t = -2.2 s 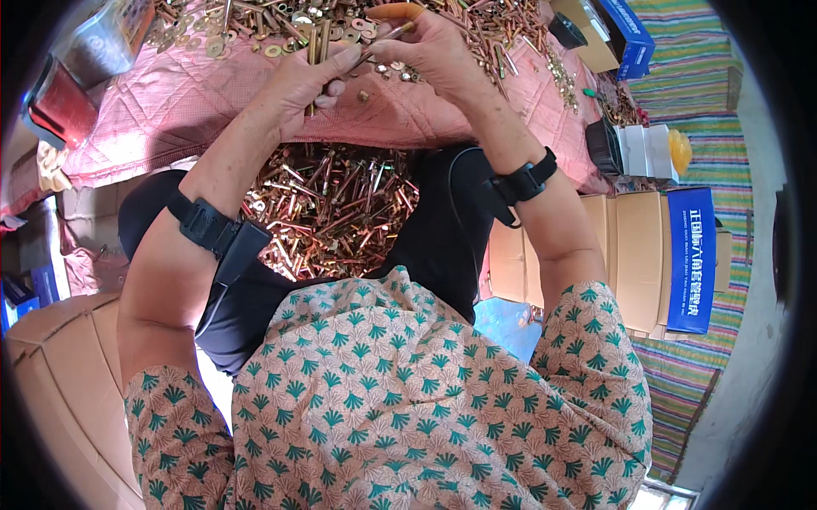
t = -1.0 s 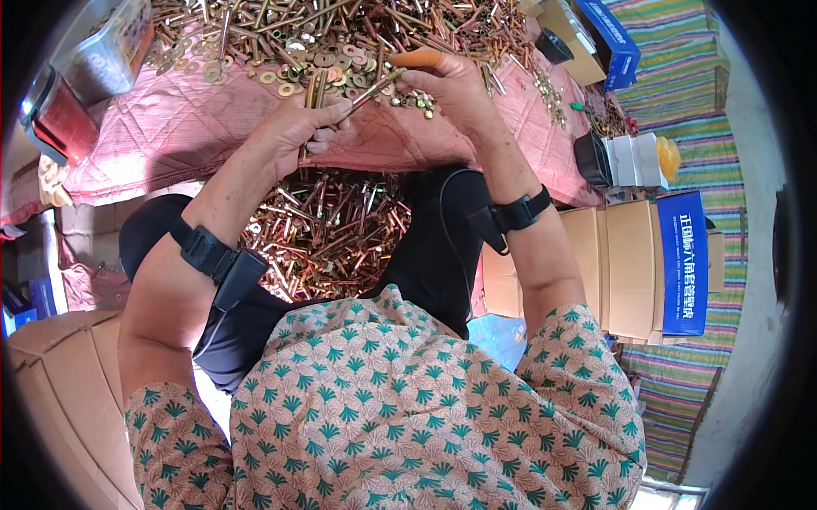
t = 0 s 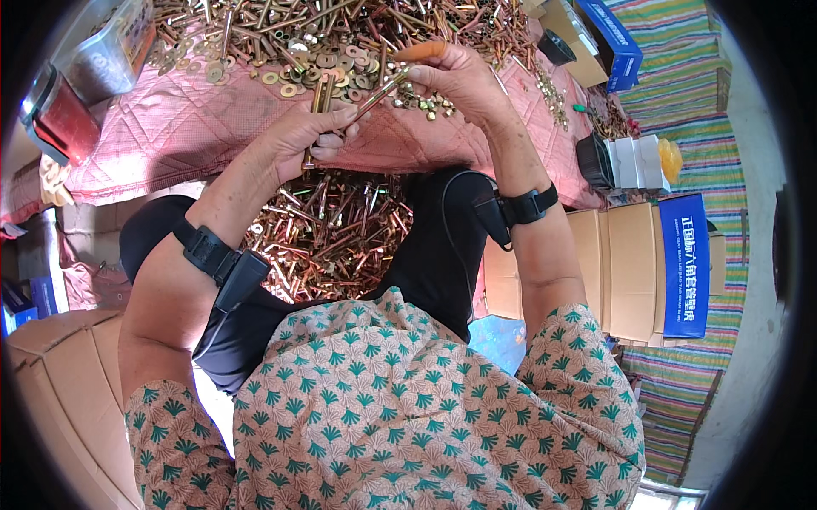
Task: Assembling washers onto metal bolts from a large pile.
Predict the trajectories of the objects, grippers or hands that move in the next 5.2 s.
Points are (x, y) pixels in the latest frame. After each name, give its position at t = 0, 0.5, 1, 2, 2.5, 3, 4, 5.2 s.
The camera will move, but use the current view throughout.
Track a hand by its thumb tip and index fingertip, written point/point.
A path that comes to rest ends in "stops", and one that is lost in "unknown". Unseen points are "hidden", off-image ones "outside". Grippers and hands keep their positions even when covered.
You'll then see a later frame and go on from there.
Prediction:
bunch of long metal bolts: (319, 107) (324, 109) (320, 102) (304, 99) (313, 110) (318, 94) (323, 98) (313, 95)
long brass-coloured bolt: hidden hidden hidden hidden hidden hidden (364, 98) (346, 86)
left hand: (354, 109)/(361, 114) (357, 111)/(367, 118) (355, 105)/(361, 111) (331, 83)/(341, 95) (326, 93)/(343, 100) (343, 103)/(346, 102) (363, 121)/(354, 123) (340, 101)/(345, 108)
right hand: (408, 76)/(398, 62) (410, 74)/(402, 62) (398, 67)/(398, 71) (381, 92)/(380, 82) (348, 119)/(350, 103) (372, 82)/(373, 72) (382, 85)/(382, 79) (370, 71)/(370, 66)

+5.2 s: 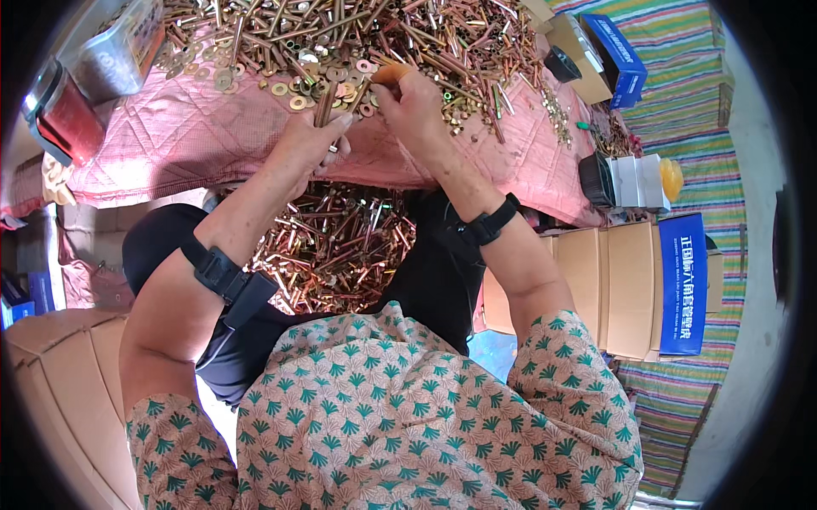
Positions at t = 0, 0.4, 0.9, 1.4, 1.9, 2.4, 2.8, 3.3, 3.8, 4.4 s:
bunch of long metal bolts: (323, 108) (318, 105) (317, 101) (331, 107) (326, 95) (316, 90) (318, 93) (329, 103) (330, 104) (334, 110)
long brass-coloured bolt: (356, 101) (343, 106) (350, 95) (370, 105) (377, 103) (370, 88) (373, 93) (385, 112) (387, 114) (388, 127)
copper-coloured metal sleeve: hidden hidden hidden (409, 73) (394, 88) (377, 81) (380, 86) (391, 107) (394, 108) (395, 121)
small brass nut: hidden hidden hidden hidden hidden (388, 114) (405, 89) (419, 89) (420, 92) (424, 103)
left hand: (350, 117)/(354, 123) (345, 116)/(347, 119) (347, 118)/(347, 119) (355, 128)/(356, 125) (367, 111)/(367, 113) (357, 104)/(358, 97) (358, 108)/(358, 102) (367, 124)/(369, 123) (369, 125)/(370, 124) (368, 133)/(372, 132)
right hand: (380, 87)/(381, 82) (358, 102)/(360, 92) (381, 60)/(378, 48) (428, 60)/(422, 64) (420, 72)/(414, 75) (399, 115)/(393, 106) (407, 98)/(402, 90) (428, 94)/(421, 86) (426, 98)/(422, 85) (429, 110)/(420, 94)

